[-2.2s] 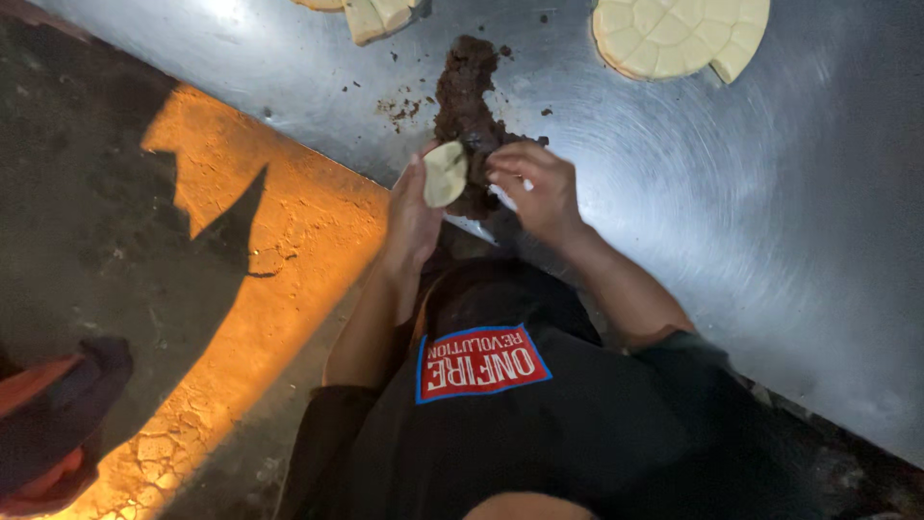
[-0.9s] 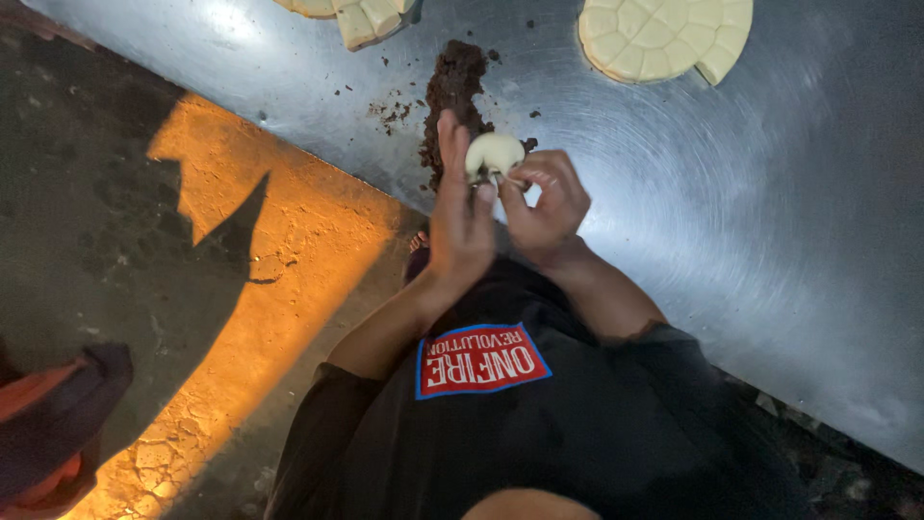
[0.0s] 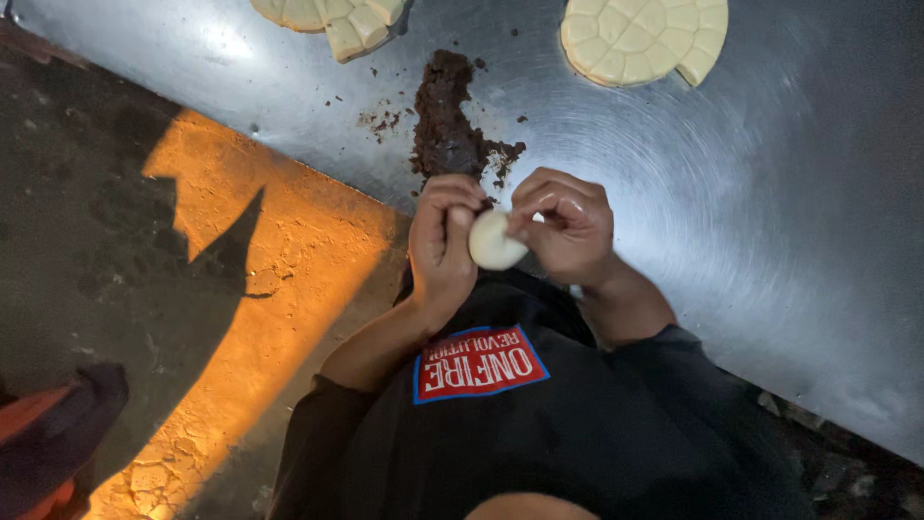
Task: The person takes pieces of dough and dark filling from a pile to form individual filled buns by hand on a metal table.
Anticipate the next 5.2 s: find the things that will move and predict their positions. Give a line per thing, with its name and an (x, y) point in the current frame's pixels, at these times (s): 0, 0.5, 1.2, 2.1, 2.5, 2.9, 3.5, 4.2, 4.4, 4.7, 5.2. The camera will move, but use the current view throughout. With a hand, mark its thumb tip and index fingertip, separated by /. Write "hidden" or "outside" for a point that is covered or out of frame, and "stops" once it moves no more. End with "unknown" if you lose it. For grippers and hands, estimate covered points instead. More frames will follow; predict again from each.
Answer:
pale dough piece: (495, 240) (504, 219) (557, 204) (552, 206) (549, 207) hidden hidden hidden hidden hidden hidden
pale dough piece: (696, 65) (696, 65) (696, 65) (696, 65) (696, 65) (696, 65) (608, 162) (483, 192) (495, 176) (446, 173) (410, 188)
left hand: (472, 205)/(480, 209) (478, 165)/(513, 196) (510, 221)/(506, 220) (500, 231)/(499, 217) (475, 215)/(476, 206) (476, 214)/(478, 203) (480, 208)/(478, 197) (450, 143)/(464, 176) (439, 151)/(470, 166) (436, 165)/(449, 164) (400, 181)/(412, 175)
right hand: (499, 226)/(509, 214) (519, 226)/(520, 196) (561, 202)/(561, 203) (523, 176)/(537, 142) (552, 204)/(541, 191) (541, 109)/(533, 96) (618, 160)/(611, 156) (492, 177)/(498, 184) (504, 180)/(510, 175) (485, 206)/(467, 182) (469, 82)/(453, 68)

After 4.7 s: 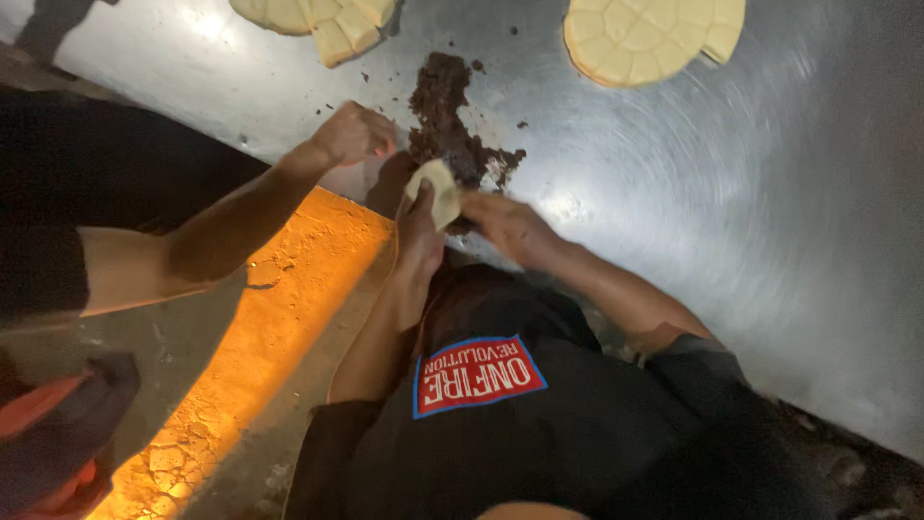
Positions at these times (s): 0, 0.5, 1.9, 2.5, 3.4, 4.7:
pale dough piece: (435, 192) (397, 209) (452, 182) (484, 180) (496, 271) (566, 197)
left hand: (425, 178)/(439, 173) (386, 199)/(399, 188) (399, 156)/(458, 153) (481, 201)/(462, 150) (470, 235)/(482, 231) (484, 196)/(494, 200)
right hand: (476, 226)/(457, 202) (461, 77)/(444, 61) (456, 224)/(458, 208) (489, 192)/(509, 180) (499, 264)/(507, 249) (576, 174)/(571, 175)

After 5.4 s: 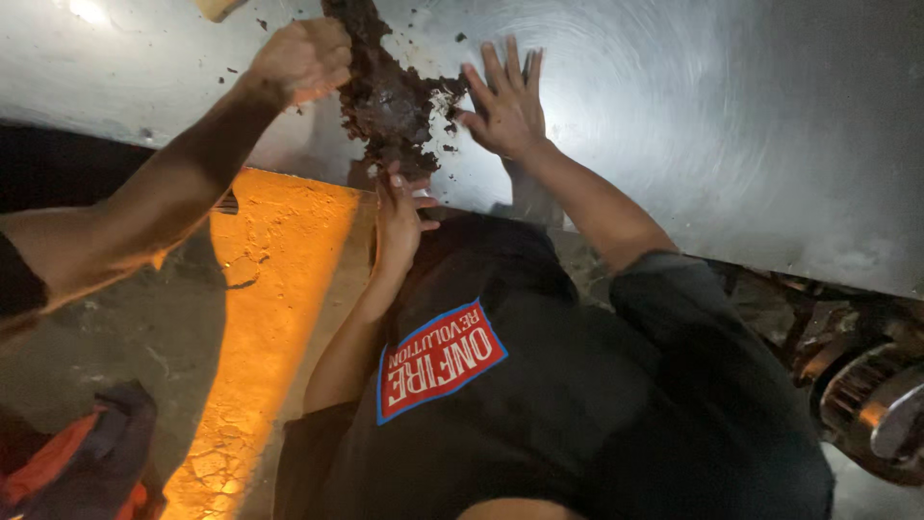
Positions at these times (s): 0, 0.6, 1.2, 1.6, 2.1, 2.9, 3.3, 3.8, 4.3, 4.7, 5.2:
pale dough piece: outside outside outside (630, 29) (424, 122) (310, 173) (291, 195) (309, 149) (353, 142) (338, 131) (364, 161)
lump of dark filling: hidden hidden hidden hidden hidden hidden hidden (367, 103) (367, 137) (343, 129) hidden
left hand: (399, 179)/(398, 165) (386, 169)/(388, 154) (372, 167)/(377, 152) (386, 171)/(386, 157) (372, 93)/(403, 109) (297, 167)/(313, 151) (276, 192)/(291, 176) (276, 138)/(317, 116) (344, 135)/(345, 103) (302, 125)/(362, 108) (370, 175)/(363, 128)
right hand: (470, 94)/(483, 44) (501, 129)/(482, 110) outside (630, 27)/(644, 28) (423, 119)/(430, 106) (383, 105)/(352, 80) (353, 48)/(344, 39) (380, 98)/(374, 97) (396, 101)/(386, 82) (360, 174)/(353, 159) (395, 176)/(407, 130)

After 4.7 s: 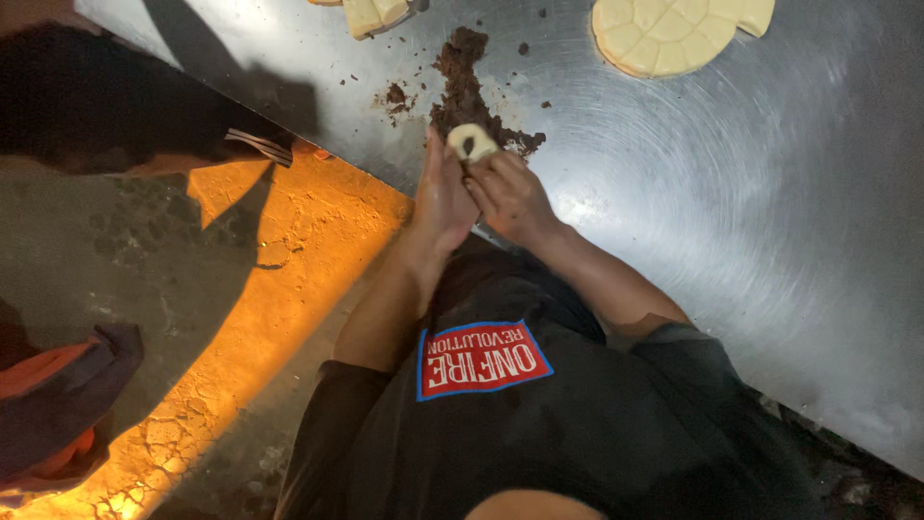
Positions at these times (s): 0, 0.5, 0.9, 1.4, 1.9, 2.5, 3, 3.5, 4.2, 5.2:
pale dough piece: (471, 143) (503, 169) (533, 146) (522, 241) (500, 210) (544, 197) (598, 190) (598, 190) (583, 175) hidden
left hand: (435, 132)/(484, 133) (497, 183)/(500, 145) (484, 225)/(490, 150) (500, 227)/(503, 218) (450, 143)/(495, 177) (540, 155)/(564, 188) (513, 189)/(517, 199) (496, 192)/(504, 192) (453, 179)/(466, 175) (474, 166)/(480, 163)
right hand: (471, 184)/(471, 170) (518, 189)/(546, 155) (523, 175)/(539, 160) (533, 246)/(530, 218) (495, 236)/(515, 214) (556, 212)/(553, 193) (619, 149)/(617, 145) (578, 125)/(596, 90) (578, 186)/(569, 172) (739, 19)/(753, 23)

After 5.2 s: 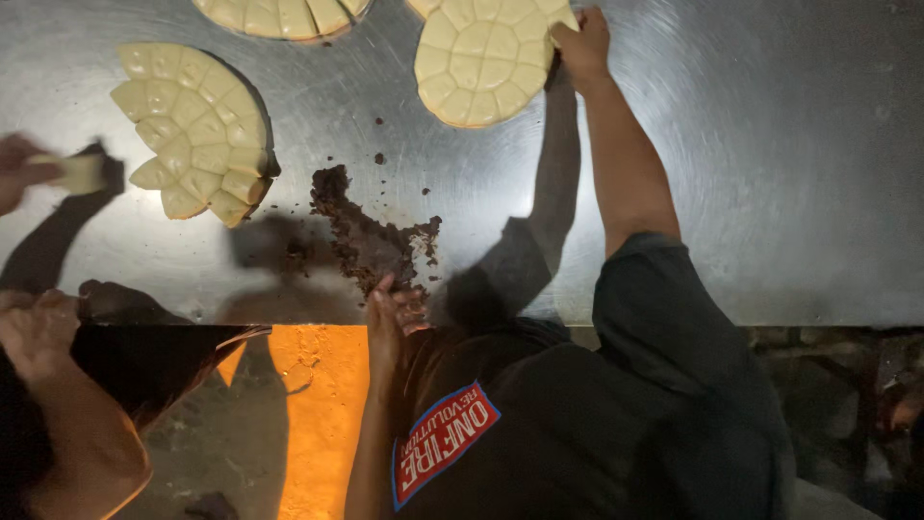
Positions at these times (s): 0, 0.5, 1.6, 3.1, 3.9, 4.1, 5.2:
pale dough piece: (563, 20) (535, 234) (332, 288) (302, 307) (285, 365) (237, 441) outside
left hand: (378, 292)/(389, 276) (404, 270)/(402, 255) (362, 259)/(373, 245) (354, 251)/(357, 226) (365, 280)/(377, 252) (357, 313)/(352, 287) (352, 350)/(364, 336)
right hand: (557, 26)/(572, 21) (544, 230)/(544, 212) (412, 284)/(382, 269) (404, 283)/(373, 265) (378, 319)/(360, 319) (380, 317)/(369, 279) (387, 370)/(372, 339)

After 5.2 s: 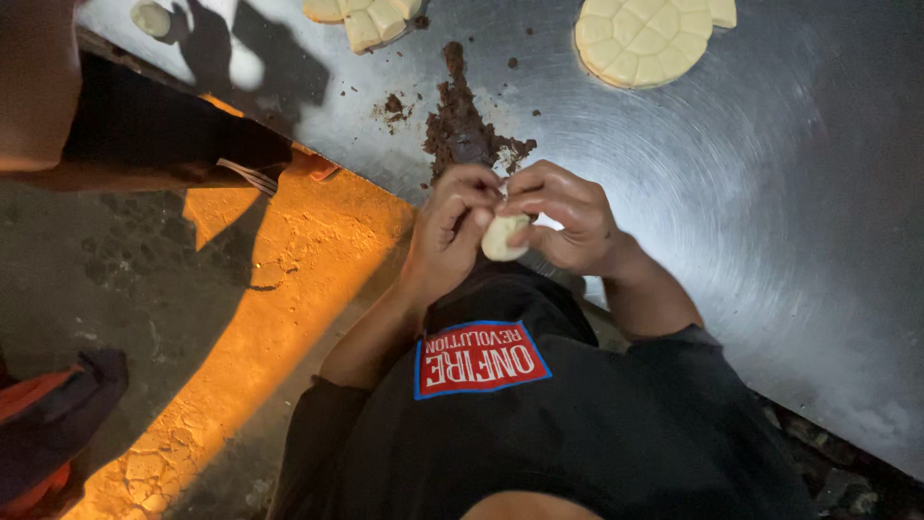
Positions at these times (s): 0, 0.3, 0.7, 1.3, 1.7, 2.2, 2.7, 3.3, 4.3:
pale dough piece: (505, 235) (472, 206) (502, 218) (569, 195) (570, 204) (572, 215) (573, 224) hidden hidden
pale dough piece: (723, 13) (723, 13) (723, 13) (723, 13) (723, 13) (723, 13) (723, 13) (723, 13) (549, 148)
left hand: (483, 207)/(490, 204) (418, 151)/(465, 165) (468, 145)/(513, 174) (517, 186)/(519, 196) (493, 202)/(497, 203) (459, 196)/(463, 188) (427, 179)/(439, 173) (407, 173)/(415, 167) (513, 115)/(527, 120)
right hand: (509, 238)/(513, 202) (477, 239)/(490, 206) (514, 225)/(508, 194) (578, 200)/(570, 195) (524, 167)/(544, 133) (536, 166)/(548, 133) (574, 221)/(565, 207) (651, 35)/(654, 33) (537, 186)/(549, 161)

